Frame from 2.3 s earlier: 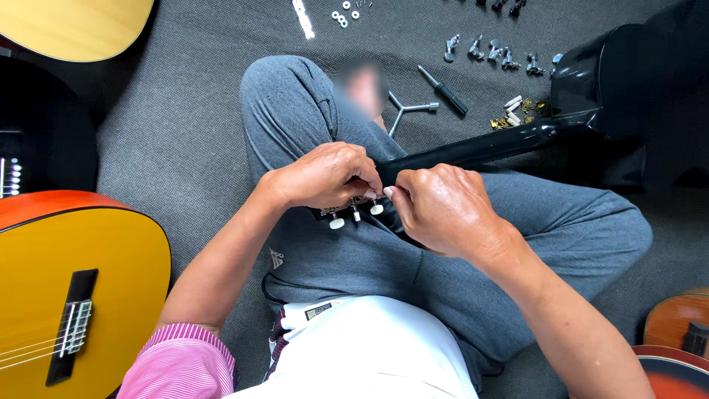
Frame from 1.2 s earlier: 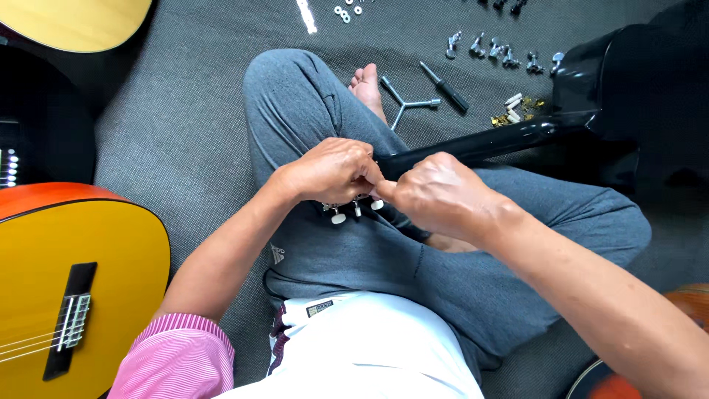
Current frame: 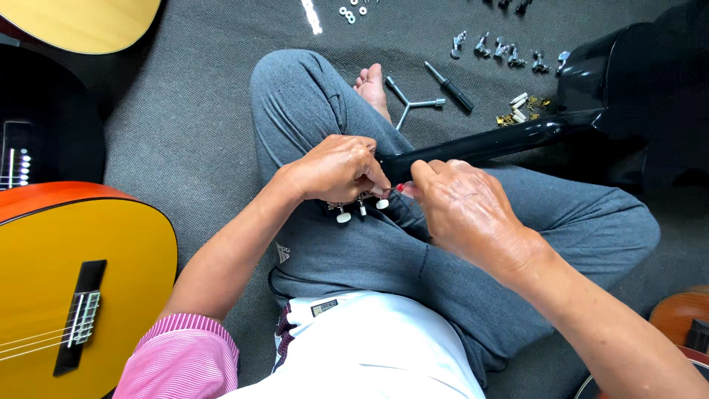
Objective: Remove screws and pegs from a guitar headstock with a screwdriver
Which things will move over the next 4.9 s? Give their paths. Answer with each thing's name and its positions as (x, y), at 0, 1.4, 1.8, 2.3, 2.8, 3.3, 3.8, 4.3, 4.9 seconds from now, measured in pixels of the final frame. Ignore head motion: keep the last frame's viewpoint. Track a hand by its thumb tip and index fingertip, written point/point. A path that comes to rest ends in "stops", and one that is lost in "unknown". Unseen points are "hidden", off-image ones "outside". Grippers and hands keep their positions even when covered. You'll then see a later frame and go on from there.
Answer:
left hand: (384, 190)/(388, 196) (381, 190)/(384, 197) (388, 198)/(393, 197) (388, 195)/(388, 197) (386, 194)/(389, 196) (383, 196)/(386, 198) (395, 198)/(391, 199) stops
right hand: (416, 193)/(424, 195) (408, 193)/(418, 198) (413, 196)/(414, 197) (415, 173)/(446, 204) (422, 189)/(423, 200) (405, 184)/(431, 201) (420, 189)/(423, 200) (396, 202)/(415, 207) (412, 192)/(427, 206)

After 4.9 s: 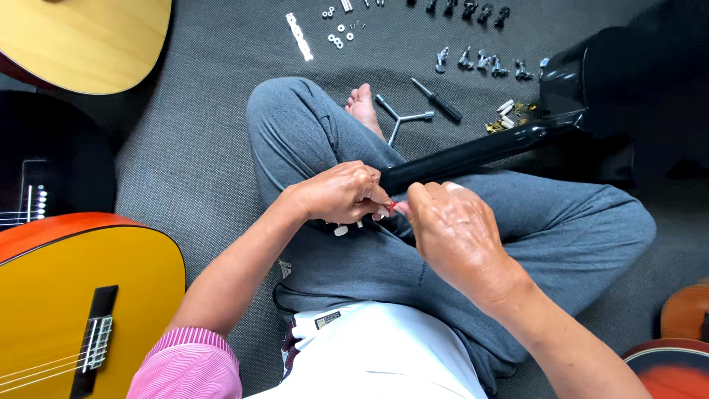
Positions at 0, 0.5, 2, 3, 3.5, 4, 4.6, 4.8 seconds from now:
three-peg tuner strip with white knobs: (358, 222) (359, 222) (359, 217) (356, 215) (356, 215) (357, 212) (376, 205) (378, 205)
left hand: (388, 213)/(377, 220) (388, 213)/(376, 219) (390, 211)/(386, 215) (388, 211)/(387, 206) (388, 214)/(385, 205) (388, 205)/(385, 197) (367, 209)/(363, 206) (369, 211)/(364, 205)
right hand: (404, 202)/(420, 215) (408, 208)/(412, 211) (406, 195)/(418, 204) (394, 205)/(405, 199) stops

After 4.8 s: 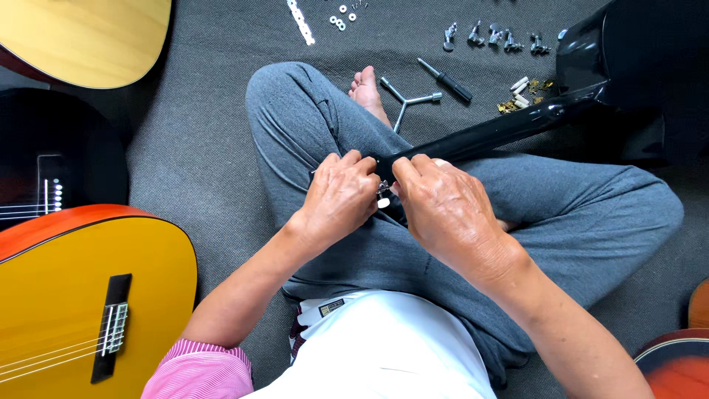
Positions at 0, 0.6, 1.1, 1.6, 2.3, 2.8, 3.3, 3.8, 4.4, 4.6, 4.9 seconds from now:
small red-handled screwdriver: (402, 188) (408, 191) (487, 183) (509, 176) (494, 174) (492, 175) (493, 172) (448, 190) hidden hidden hidden
three-peg tuner strip with white knobs: (382, 193) (383, 194) (353, 201) stops
left hand: (373, 199)/(368, 193) (373, 203)/(368, 191) (365, 160)/(361, 158) (359, 0)/(374, 2) (362, 6)/(363, 15) (362, 8)/(359, 16) outside/(367, 4) unknown
right hand: (407, 186)/(406, 188) (418, 201)/(417, 195) (493, 186)/(495, 182) (513, 184)/(512, 177) (501, 182)/(497, 175) (500, 182)/(495, 175) (497, 179)/(487, 169) (462, 191)/(449, 188) (378, 196)/(390, 204) (375, 197)/(392, 206) (367, 196)/(380, 209)

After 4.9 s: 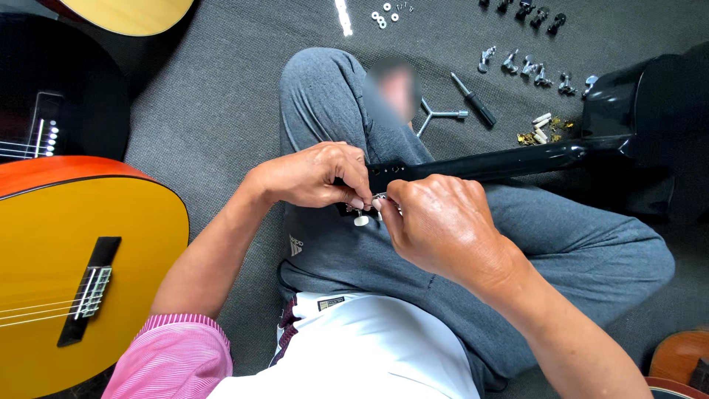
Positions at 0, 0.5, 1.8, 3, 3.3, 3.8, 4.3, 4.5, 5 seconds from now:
left hand: (371, 208)/(373, 211) (367, 212)/(363, 218) (365, 215)/(345, 222) (359, 214)/(356, 223) (359, 214)/(358, 223) (359, 215)/(365, 218) (361, 218)/(360, 220) (362, 217)/(358, 218) (352, 214)/(355, 210)
right hand: (394, 203)/(403, 218) (385, 201)/(396, 229) (385, 225)/(369, 221) (363, 216)/(405, 225) (386, 219)/(394, 230) (387, 207)/(395, 218) (371, 202)/(404, 210) (393, 208)/(386, 217) (401, 206)/(380, 209)

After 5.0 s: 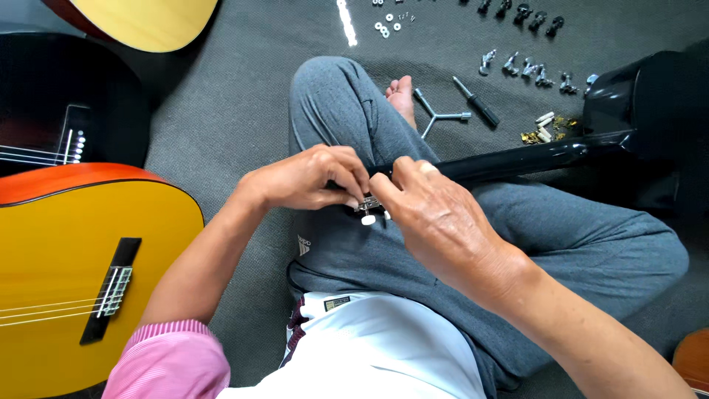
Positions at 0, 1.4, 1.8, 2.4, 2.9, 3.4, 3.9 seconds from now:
small red-handled screwdriver: hidden hidden hidden (481, 175) (444, 212) (467, 202) (469, 196)
three-peg tuner strip with white knobs: (374, 206) (363, 217) (366, 213) (384, 199) stops
left hand: (362, 208)/(366, 205) (366, 200)/(354, 208) (367, 201)/(355, 206) (358, 202)/(356, 204) (369, 155)/(369, 156) (412, 7)/(422, 12) (386, 21)/(396, 27)
right hand: (410, 198)/(389, 201) (385, 212)/(383, 212) (402, 217)/(387, 212) (477, 185)/(473, 177) (419, 202)/(419, 203) (442, 196)/(443, 201) (443, 194)/(437, 203)

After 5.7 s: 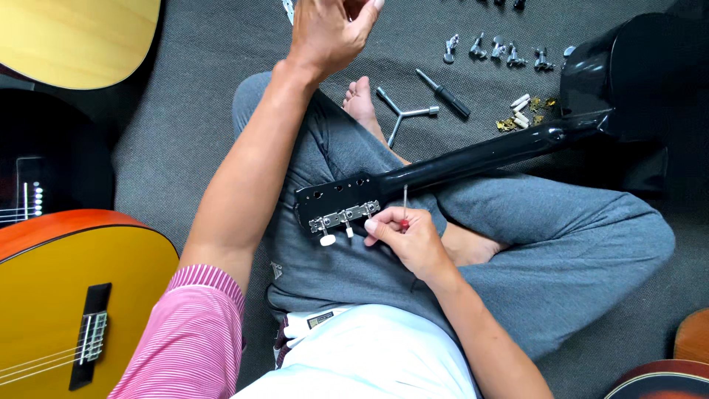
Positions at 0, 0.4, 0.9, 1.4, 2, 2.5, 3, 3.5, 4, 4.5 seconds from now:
small red-handled screwdriver: (404, 219) (409, 215) (414, 217) (452, 208) (489, 158) (478, 159) (489, 129) (467, 111) (484, 99) hidden
three-peg tuner strip with white knobs: (346, 217) (348, 214) (351, 220) (382, 204) (427, 178) (430, 176) (450, 139) (438, 101) (433, 81) (379, 66)
right hand: (367, 224)/(368, 231) (375, 217)/(373, 226) (381, 219)/(376, 227) (404, 203)/(400, 206) (447, 151)/(442, 134) (444, 148)/(441, 137) (457, 118)/(460, 102) (433, 117)/(437, 84) (451, 86)/(444, 67) (393, 182)/(392, 167)

